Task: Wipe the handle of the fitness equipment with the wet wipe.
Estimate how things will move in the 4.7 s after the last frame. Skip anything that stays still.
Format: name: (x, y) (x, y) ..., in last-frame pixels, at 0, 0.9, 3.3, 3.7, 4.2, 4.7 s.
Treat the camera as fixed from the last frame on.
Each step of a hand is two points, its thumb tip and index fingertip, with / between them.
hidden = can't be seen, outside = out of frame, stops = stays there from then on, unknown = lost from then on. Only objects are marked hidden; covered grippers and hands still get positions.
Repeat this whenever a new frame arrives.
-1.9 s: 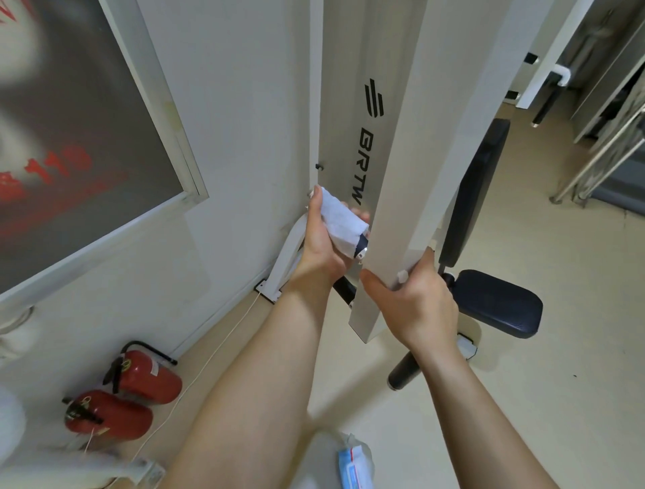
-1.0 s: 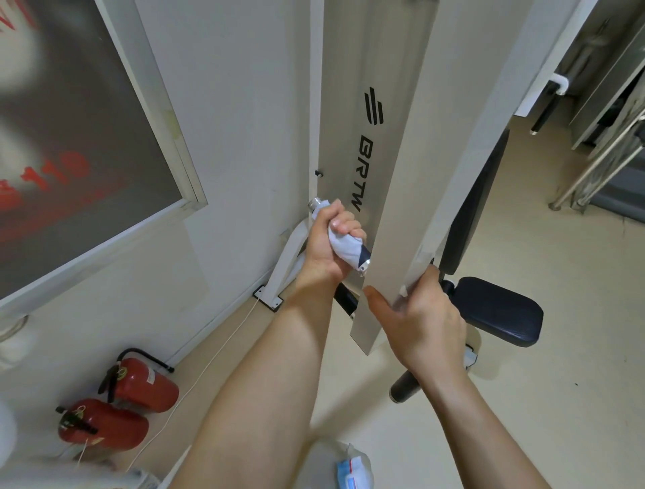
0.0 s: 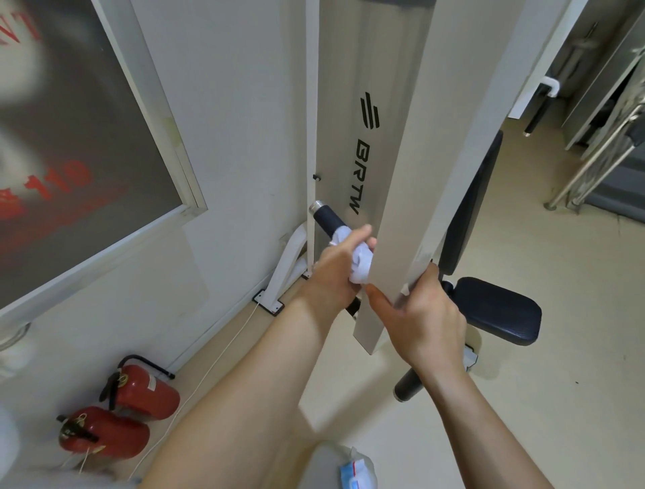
white wet wipe: (359, 258) (343, 234) (341, 220) (336, 228) (325, 236) (338, 229)
left hand: (377, 223)/(376, 239) (344, 203)/(329, 217) (303, 225)/(306, 229) (305, 207)/(311, 216) (307, 209)/(320, 222) (302, 193)/(360, 215)
right hand: (370, 285)/(412, 280) (365, 282)/(407, 280) (328, 217)/(328, 206) (327, 222)/(324, 211) (366, 213)/(357, 208) (415, 234)/(392, 242)

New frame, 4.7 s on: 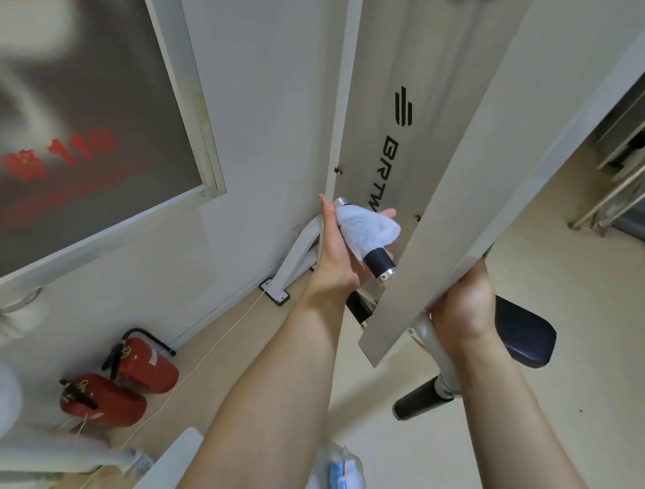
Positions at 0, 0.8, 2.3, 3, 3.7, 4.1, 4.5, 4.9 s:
white wet wipe: (365, 228) (365, 245) (353, 251) (373, 263) (370, 288) (342, 288) (452, 410) outside
left hand: (332, 187)/(388, 215) (378, 214)/(376, 225) (363, 210)/(355, 224) (383, 226)/(369, 256) (367, 235)/(393, 258) (322, 297)/(335, 279) (439, 381)/(427, 362) outside/(628, 455)
right hand: (454, 245)/(424, 250) (441, 250)/(410, 254) (437, 264)/(422, 273) (436, 252)/(411, 260) (438, 254)/(411, 255) (467, 245)/(446, 252) (547, 374)/(496, 347) outside

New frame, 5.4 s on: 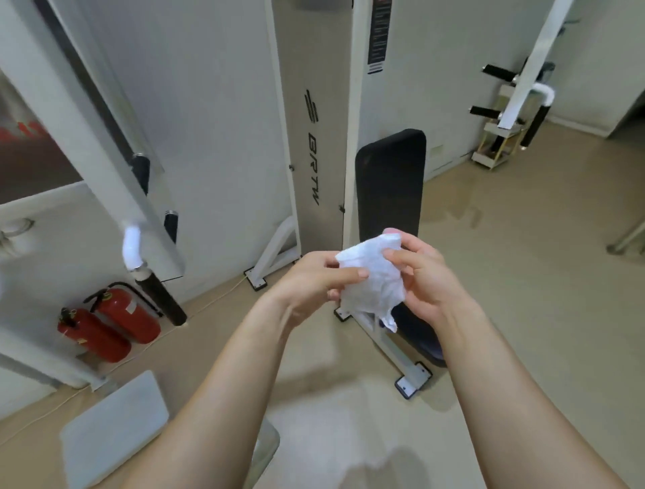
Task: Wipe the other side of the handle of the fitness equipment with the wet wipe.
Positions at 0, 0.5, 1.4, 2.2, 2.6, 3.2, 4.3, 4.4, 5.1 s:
white wet wipe: (373, 279) (530, 214) (543, 119) (540, 114) (541, 110) (527, 135) (528, 139) (539, 126) (544, 118)
left hand: (367, 277)/(367, 275) (537, 199)/(529, 201) (530, 116)/(529, 116) (532, 113)/(529, 110) (537, 89)/(538, 99) (546, 90)/(535, 104) (548, 89)/(537, 103) stops
right hand: (387, 258)/(379, 238) (540, 181)/(518, 202) (566, 119)/(570, 110) (551, 107)/(545, 108) (532, 110)/(535, 107) (520, 133)/(529, 131) (520, 137)/(530, 133) (528, 124)/(541, 119) (533, 111)/(543, 111)

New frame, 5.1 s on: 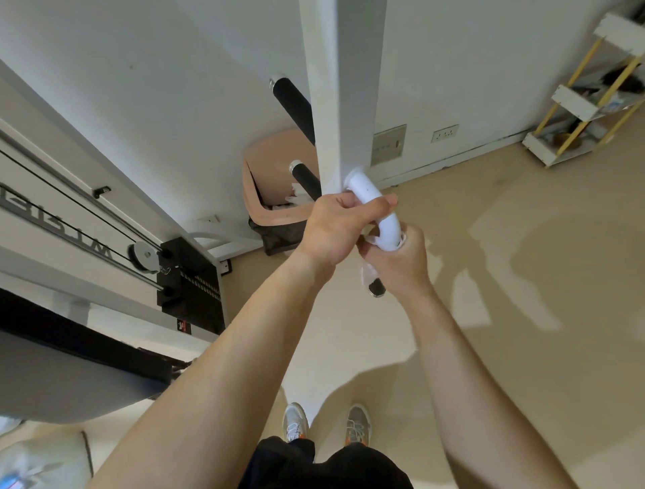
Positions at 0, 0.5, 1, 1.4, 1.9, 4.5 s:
white wet wipe: (370, 270) (368, 274) (363, 281) (357, 276) (360, 290) (306, 184)
left hand: (392, 204)/(379, 222) (391, 199)/(377, 219) (390, 203)/(368, 223) (387, 199)/(367, 219) (377, 195)/(377, 215) (302, 122)/(301, 127)
right hand: (358, 239)/(374, 250) (358, 246)/(373, 255) (353, 259)/(370, 266) (352, 269)/(361, 276) (354, 280)/(361, 284) (301, 220)/(291, 216)

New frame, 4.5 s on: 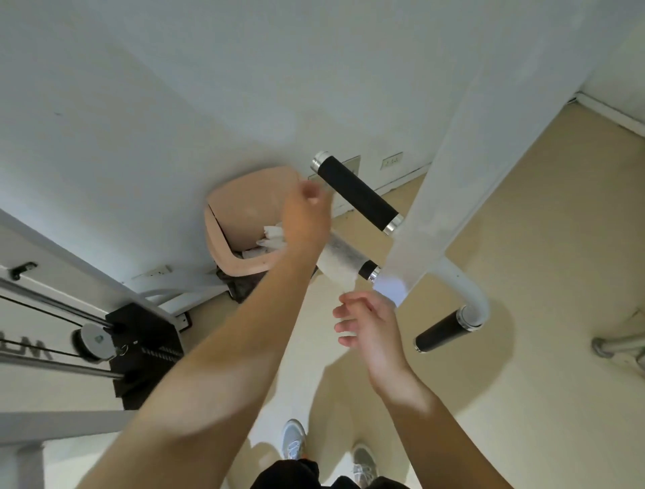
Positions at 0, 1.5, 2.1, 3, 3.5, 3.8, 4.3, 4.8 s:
white wet wipe: (340, 259) (351, 246) (358, 238) (369, 253) (355, 241) (357, 247) (365, 254) (351, 239)
left hand: (330, 194)/(327, 198) (350, 247)/(355, 241) (351, 205)/(349, 219) (383, 233)/(375, 240) (383, 243)/(377, 244) (357, 222)/(348, 233) (377, 231)/(369, 241) (379, 242)/(375, 244)
right hand: (352, 307)/(340, 302) (403, 230)/(457, 230) (405, 222)/(457, 222) (405, 226)/(460, 226) (403, 226)/(458, 224) (404, 226)/(456, 223) (401, 226)/(456, 229) (403, 223)/(457, 229)

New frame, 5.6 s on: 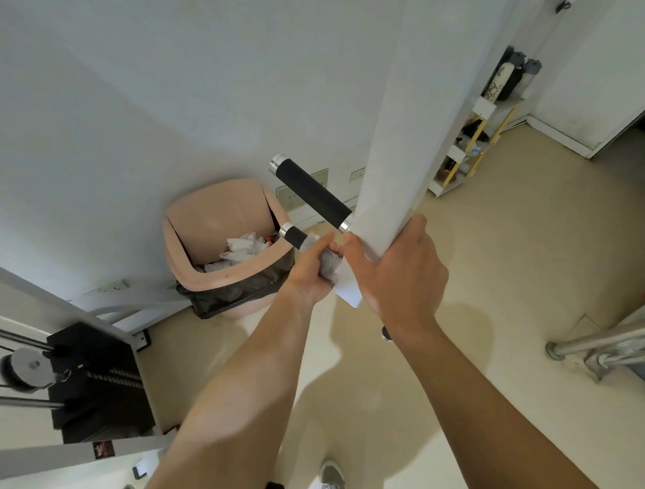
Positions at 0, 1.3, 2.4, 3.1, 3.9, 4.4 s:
white wet wipe: (326, 261) (314, 268) (295, 255) (307, 256) (291, 276) (279, 178)
left hand: (334, 238)/(333, 250) (323, 243)/(315, 254) (322, 256)/(318, 255) (304, 250)/(314, 261) (273, 246)/(277, 260) (291, 121)/(270, 138)
right hand: (349, 232)/(399, 237) (339, 244)/(391, 244) (338, 249)/(389, 251) (347, 240)/(395, 242) (356, 238)/(403, 222) (368, 138)/(347, 147)

